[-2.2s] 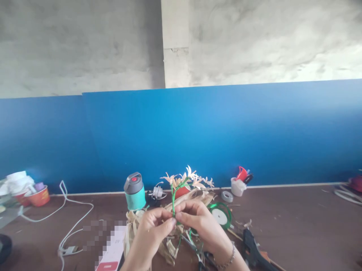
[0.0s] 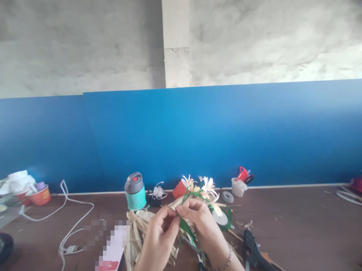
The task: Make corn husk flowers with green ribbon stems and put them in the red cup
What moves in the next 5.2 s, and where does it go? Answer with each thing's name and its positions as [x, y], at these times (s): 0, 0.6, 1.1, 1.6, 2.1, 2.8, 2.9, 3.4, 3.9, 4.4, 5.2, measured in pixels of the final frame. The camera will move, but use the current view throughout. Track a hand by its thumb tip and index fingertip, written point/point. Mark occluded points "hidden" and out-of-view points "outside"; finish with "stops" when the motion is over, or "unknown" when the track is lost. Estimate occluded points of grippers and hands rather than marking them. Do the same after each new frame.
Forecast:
corn husk flower sprig with green stem: [191, 193] [189, 192] [186, 190] [190, 192] [182, 187] [192, 193] [192, 193] [191, 192] [187, 191] [190, 190] [195, 195]
green ribbon strand: [186, 229] [183, 223] [186, 227] [181, 234] [177, 215] [184, 231] [184, 231] [179, 222] [180, 225] [184, 226] [187, 235]
left hand: [181, 216]/[179, 225] [177, 219]/[180, 220] [181, 217]/[173, 229] [176, 219]/[178, 225] [172, 211]/[171, 225] [180, 219]/[172, 229] [180, 221]/[173, 229] [176, 220]/[175, 226] [176, 219]/[178, 219] [178, 218]/[179, 227] [174, 220]/[178, 225]
right hand: [177, 206]/[185, 215] [176, 204]/[181, 214] [178, 212]/[177, 218] [175, 205]/[182, 219] [176, 210]/[176, 214] [176, 210]/[175, 214] [177, 210]/[176, 215] [175, 207]/[173, 214] [176, 210]/[173, 214] [177, 209]/[177, 216] [176, 206]/[184, 218]

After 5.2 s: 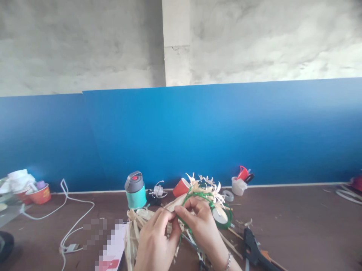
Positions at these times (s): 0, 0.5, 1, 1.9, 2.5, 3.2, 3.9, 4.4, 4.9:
corn husk flower sprig with green stem: [195, 193] [192, 192] [188, 190] [183, 184] [198, 195] [196, 193] [198, 193] [198, 193] [194, 192]
green ribbon strand: [188, 233] [188, 232] [185, 232] [181, 229] [186, 229] [183, 226] [187, 227] [185, 227] [188, 229]
left hand: [175, 219]/[179, 224] [181, 221]/[174, 230] [178, 219]/[176, 228] [169, 208]/[169, 218] [181, 217]/[179, 226] [179, 221]/[175, 225] [183, 216]/[180, 212] [178, 215]/[177, 219] [177, 214]/[178, 220]
right hand: [176, 205]/[185, 217] [180, 217]/[181, 222] [174, 209]/[178, 217] [175, 212]/[172, 203] [178, 211]/[183, 213] [176, 207]/[180, 215] [180, 206]/[185, 212] [178, 208]/[182, 213] [175, 210]/[179, 211]

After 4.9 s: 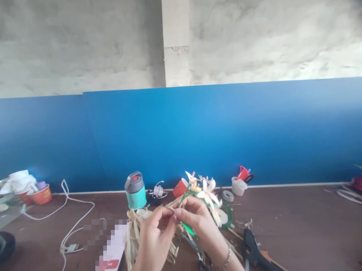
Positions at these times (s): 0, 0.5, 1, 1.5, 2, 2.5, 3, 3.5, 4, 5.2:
corn husk flower sprig with green stem: [193, 193] [183, 187] [191, 192] [197, 192] [184, 183] [181, 180] [193, 191] stops
green ribbon strand: [188, 229] [184, 232] [185, 227] [183, 218] [176, 213] [172, 213] [183, 230] [183, 233] [182, 235] [182, 230]
left hand: [177, 215]/[177, 220] [174, 217]/[174, 220] [180, 216]/[174, 225] [174, 218]/[178, 217] [171, 209]/[169, 216] [168, 206]/[166, 212] [179, 215]/[174, 222] [173, 214]/[173, 220] [171, 213]/[171, 218] [176, 213]/[171, 218]
right hand: [175, 210]/[178, 211] [172, 209]/[177, 215] [182, 205]/[180, 207] [181, 201]/[187, 210] [178, 204]/[175, 210] [174, 212]/[178, 220] [178, 209]/[178, 215] [175, 205]/[179, 214] [174, 204]/[178, 213] [176, 210]/[173, 208]

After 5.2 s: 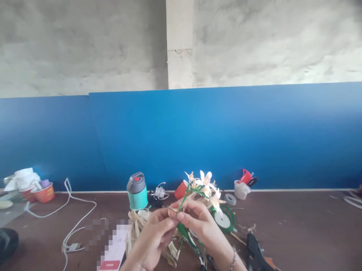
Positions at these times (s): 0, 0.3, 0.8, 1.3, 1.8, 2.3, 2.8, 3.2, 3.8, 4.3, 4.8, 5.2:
corn husk flower sprig with green stem: [195, 192] [188, 190] [188, 189] [176, 185] [186, 183] [188, 190] [194, 190] [198, 193] [194, 188] [196, 195] [194, 191] [189, 186]
green ribbon strand: [184, 232] [185, 230] [183, 234] [176, 216] [178, 223] [184, 227] [183, 233] [186, 228] [185, 224] [189, 235] [187, 225] [184, 220]
left hand: [178, 215]/[173, 220] [182, 218]/[177, 223] [177, 218]/[177, 224] [174, 209]/[170, 219] [175, 211]/[170, 218] [178, 217]/[176, 225] [178, 216]/[179, 225] [180, 221]/[176, 227] [173, 215]/[179, 216] [183, 225]/[179, 230] [180, 223]/[181, 229] [178, 215]/[178, 225]
right hand: [178, 212]/[175, 210] [177, 212]/[180, 220] [173, 207]/[179, 218] [176, 212]/[179, 218] [177, 212]/[174, 207] [174, 211]/[178, 218] [176, 209]/[178, 212] [182, 206]/[185, 214] [182, 201]/[185, 207] [187, 209]/[187, 210] [182, 204]/[188, 215] [182, 204]/[176, 208]

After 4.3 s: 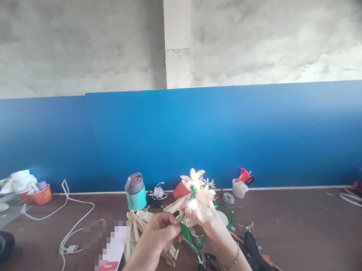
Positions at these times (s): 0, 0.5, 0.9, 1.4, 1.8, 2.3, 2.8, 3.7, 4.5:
corn husk flower sprig with green stem: [194, 194] [192, 191] [187, 185] [185, 185] [189, 188] [198, 194] [201, 194] [189, 184] [195, 191]
green ribbon strand: [187, 234] [185, 225] [182, 219] [175, 216] [179, 221] [182, 222] [182, 227] [180, 223] [182, 231]
left hand: [181, 225]/[177, 229] [179, 223]/[180, 229] [176, 214]/[176, 225] [169, 210]/[171, 221] [175, 215]/[173, 224] [172, 220]/[175, 226] [170, 217]/[175, 215] [173, 210]/[169, 219] [178, 223]/[173, 226]
right hand: [185, 208]/[185, 210] [180, 204]/[186, 214] [180, 204]/[175, 208] [176, 213]/[180, 221] [179, 209]/[175, 205] [177, 206]/[181, 216] [179, 203]/[186, 218] [176, 211]/[174, 217] [176, 211]/[178, 220]

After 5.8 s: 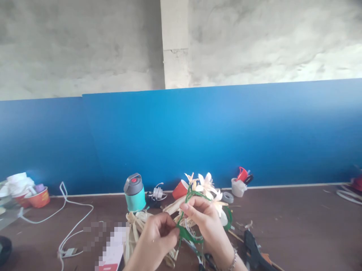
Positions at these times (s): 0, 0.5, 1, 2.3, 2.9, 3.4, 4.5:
corn husk flower sprig with green stem: [196, 193] [193, 188] [186, 183] [183, 184] [191, 189] stops
green ribbon strand: [186, 233] [186, 227] [173, 214] [172, 220] [182, 233] [182, 226] [184, 233]
left hand: [179, 229]/[174, 235] [173, 221]/[177, 223] [175, 214]/[169, 222] [166, 205]/[162, 218] [178, 217]/[172, 226] [177, 218]/[177, 221] [180, 220]/[173, 228]
right hand: [182, 203]/[188, 214] [183, 198]/[190, 209] [174, 212]/[176, 214] [170, 211]/[172, 224] [178, 207]/[176, 213] [176, 205]/[179, 215] [175, 212]/[174, 216]

